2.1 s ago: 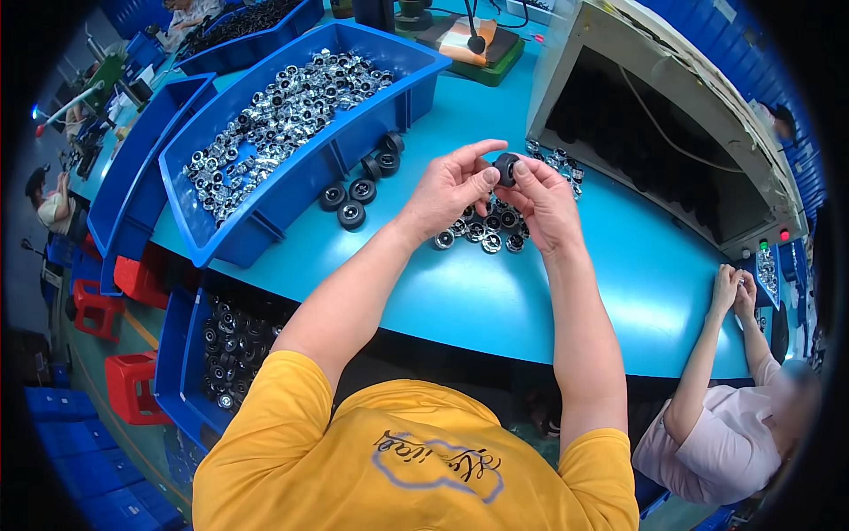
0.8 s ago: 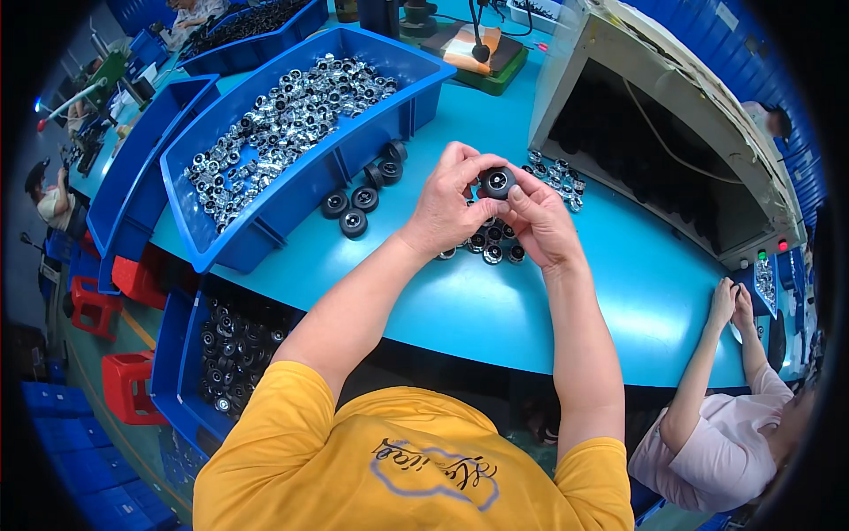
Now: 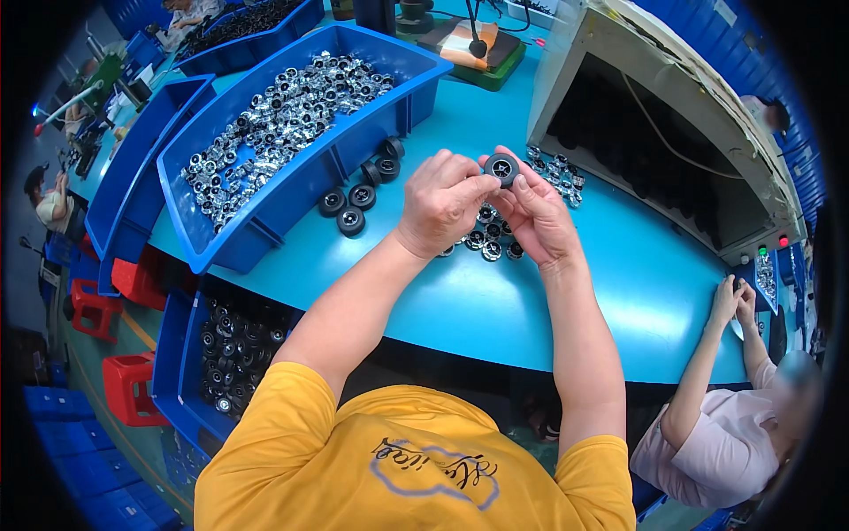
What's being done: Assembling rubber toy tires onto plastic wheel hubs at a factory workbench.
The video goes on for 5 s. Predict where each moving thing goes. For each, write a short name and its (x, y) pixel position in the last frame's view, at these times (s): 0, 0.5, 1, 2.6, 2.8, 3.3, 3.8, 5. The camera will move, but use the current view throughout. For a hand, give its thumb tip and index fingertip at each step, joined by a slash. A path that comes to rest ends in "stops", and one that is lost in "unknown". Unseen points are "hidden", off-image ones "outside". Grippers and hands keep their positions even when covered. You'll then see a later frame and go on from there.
black toy wheel with chrome hub: (500, 170) (501, 175) (501, 185) (393, 165) hidden hidden hidden hidden
bunch of black toy wheels: (361, 190) (361, 190) (361, 190) (364, 197) (359, 201) (349, 201) (311, 264) hidden
left hand: (484, 188)/(495, 185) (507, 201)/(495, 159) (506, 209)/(500, 168) (376, 230)/(365, 183) (372, 235)/(362, 187) (370, 240)/(357, 207) (346, 297)/(330, 260) (299, 185)/(325, 127)
right hand: (516, 175)/(497, 151) (523, 176)/(491, 159) (519, 167)/(497, 169) (407, 198)/(393, 145) (384, 221)/(373, 172) (373, 223)/(375, 161) (345, 288)/(337, 229) (367, 383)/(355, 374)

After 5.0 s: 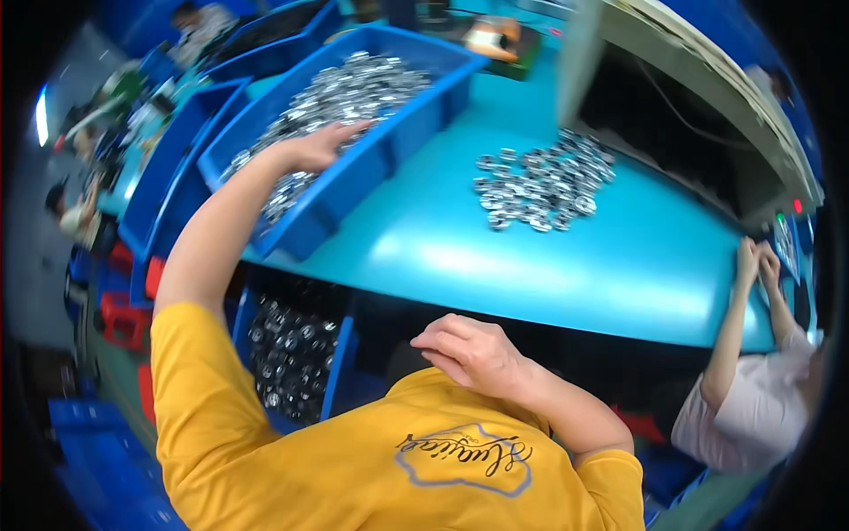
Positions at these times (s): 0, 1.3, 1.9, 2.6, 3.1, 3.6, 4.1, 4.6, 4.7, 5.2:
black rubber toy tire: hidden hidden hidden hidden (546, 159) (552, 171) (546, 170) (529, 171) stops
chrome wheel hub: hidden hidden hidden hidden (606, 151) (607, 159) (609, 166) (574, 164) (570, 166) (566, 167)
left hand: (350, 176)/(369, 122) (506, 164)/(517, 148) (524, 187)/(546, 160) (530, 164)/(531, 150) (542, 160)/(550, 171) (543, 169)/(554, 180) (542, 170)/(547, 176) (548, 191)/(528, 155) stops
right hand: (431, 355)/(420, 345) (614, 167)/(614, 158) (561, 156)/(564, 143) (587, 134)/(589, 128) (559, 172)/(562, 159) (597, 167)/(595, 149) (603, 169)/(605, 153) (564, 172)/(565, 155) (560, 175)/(560, 157) (556, 179)/(557, 159)

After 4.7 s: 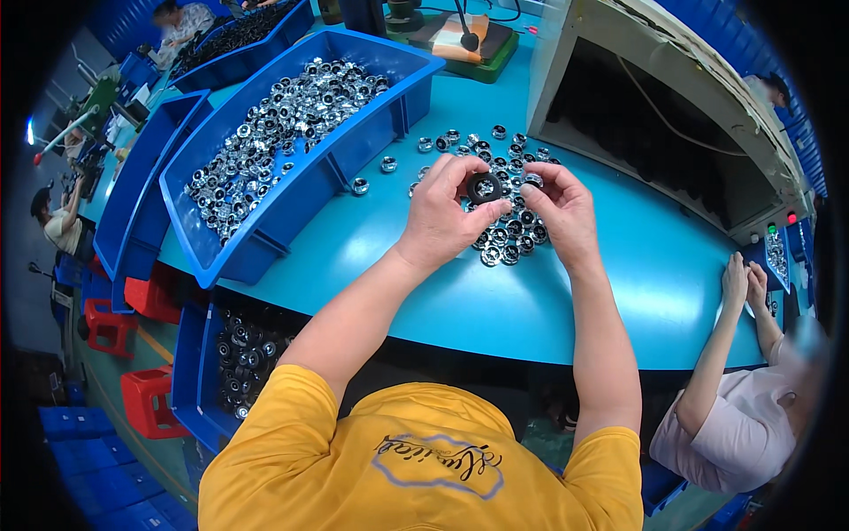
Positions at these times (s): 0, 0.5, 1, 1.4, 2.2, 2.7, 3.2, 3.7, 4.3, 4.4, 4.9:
black rubber toy tire: (484, 189) (481, 188) (481, 183) (480, 183) (480, 181) (492, 188) (664, 267) (703, 296) stops
chrome wheel hub: (532, 182) (528, 184) (527, 185) (526, 185) (525, 186) (548, 177) (697, 356) (518, 388) hidden hidden hidden
left hand: (506, 208)/(487, 172) (501, 205)/(488, 170) (498, 202)/(477, 157) (495, 202)/(471, 151) (494, 201)/(475, 150) (506, 209)/(486, 156) (662, 290)/(669, 229) (697, 314)/(708, 270) (692, 315)/(706, 275) (691, 314)/(706, 278) (705, 292)/(704, 286)
right hand: (522, 190)/(524, 169) (519, 195)/(520, 172) (517, 196)/(519, 173) (516, 196)/(517, 174) (514, 198)/(516, 174) (536, 182)/(538, 162) (672, 357)/(688, 342) (502, 391)/(503, 381) (481, 366)/(482, 346) (487, 365)/(488, 347) (491, 367)/(491, 346)

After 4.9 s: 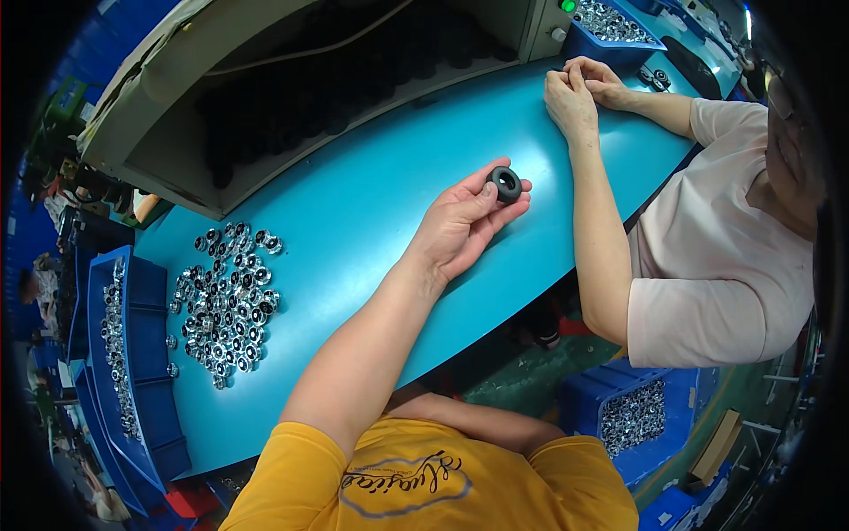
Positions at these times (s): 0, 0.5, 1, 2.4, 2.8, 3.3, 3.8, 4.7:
black rubber toy tire: (504, 185) (511, 192) (500, 186) (343, 299) (342, 387) (340, 464) (341, 467) (336, 459)
chrome wheel hub: hidden hidden hidden (382, 273) (352, 383) (346, 463) (349, 465) (339, 462)
left hand: (495, 182)/(506, 163) (502, 192)/(512, 169) (490, 184)/(502, 165) (323, 315)/(335, 271) (327, 404)/(340, 354) (329, 477)/(337, 443) (328, 478)/(339, 446) (334, 469)/(338, 451)
right hand: (376, 402)/(364, 385) (378, 401)/(366, 380) (377, 403)/(367, 384) (386, 288)/(377, 257) (355, 399)/(359, 381) (354, 471)/(344, 457) (348, 475)/(357, 471) (351, 468)/(343, 452)

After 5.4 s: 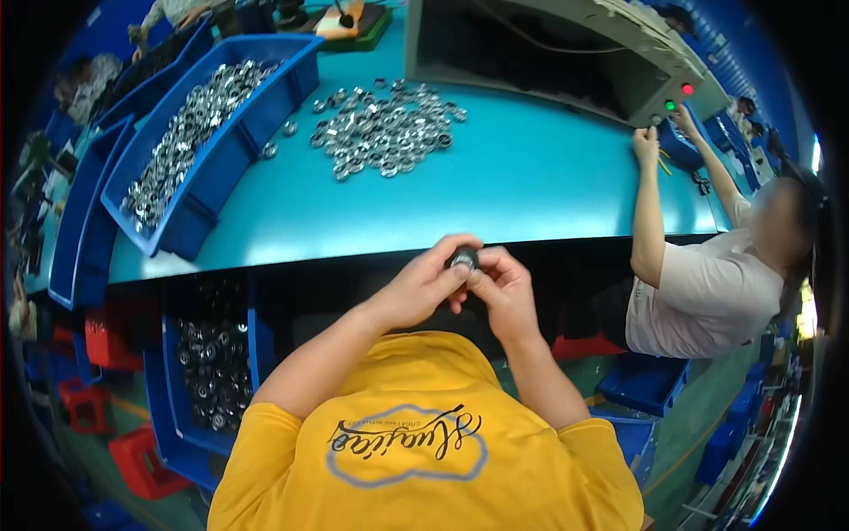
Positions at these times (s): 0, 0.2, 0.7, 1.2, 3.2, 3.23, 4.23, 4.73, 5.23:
black rubber toy tire: (463, 260) (490, 180) (506, 131) (483, 192) (410, 341) (411, 340) (412, 356) (424, 369) (443, 375)
chrome wheel hub: (463, 264) (491, 182) (487, 187) (483, 192) (410, 341) (412, 340) (413, 357) (423, 371) (443, 376)
left hand: (468, 269)/(477, 248) (496, 187)/(501, 172) (501, 136)/(511, 122) (489, 210)/(495, 172) (426, 362)/(429, 331) (425, 361)/(429, 330) (414, 374)/(430, 346) (421, 365)/(438, 358) (441, 391)/(458, 362)
right hand: (465, 272)/(465, 266) (498, 189)/(492, 187) (502, 122)/(500, 130) (483, 189)/(475, 194) (422, 340)/(416, 340) (423, 339)/(417, 339) (413, 358)/(420, 355) (430, 371)/(431, 369) (443, 376)/(447, 375)

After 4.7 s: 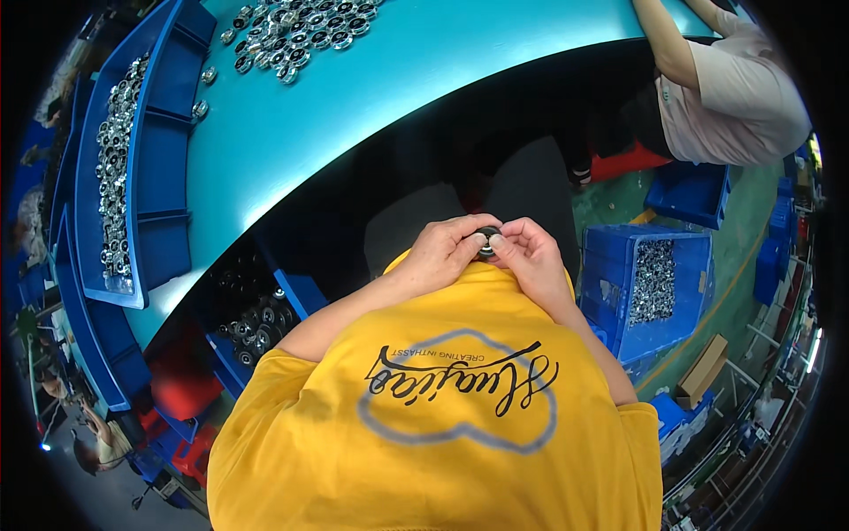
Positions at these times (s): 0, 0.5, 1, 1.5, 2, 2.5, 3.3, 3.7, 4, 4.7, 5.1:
black rubber toy tire: (487, 240) (510, 239) (498, 227) (514, 250) (520, 258) (504, 257) (497, 239) (494, 239) (489, 245) (480, 238) (301, 280)
chrome wheel hub: (487, 243) (510, 240) (498, 227) (514, 250) (520, 258) (504, 257) (497, 239) (494, 239) (489, 246) (480, 238) (301, 280)
left hand: (483, 238)/(497, 222) (515, 258)/(520, 218) (504, 237)/(515, 222) (519, 272)/(530, 246) (524, 287)/(537, 254) (521, 271)/(519, 254) (507, 261)/(512, 229) (501, 257)/(507, 231) (496, 253)/(503, 235) (482, 264)/(486, 227) (313, 296)/(298, 267)
right hand: (494, 240)/(493, 237) (511, 241)/(513, 237) (505, 234)/(503, 232) (529, 252)/(524, 247) (532, 257)/(523, 258) (522, 254)/(513, 245) (511, 238)/(506, 228) (512, 236)/(502, 227) (509, 239)/(501, 230) (509, 231)/(501, 221) (504, 233)/(498, 223)

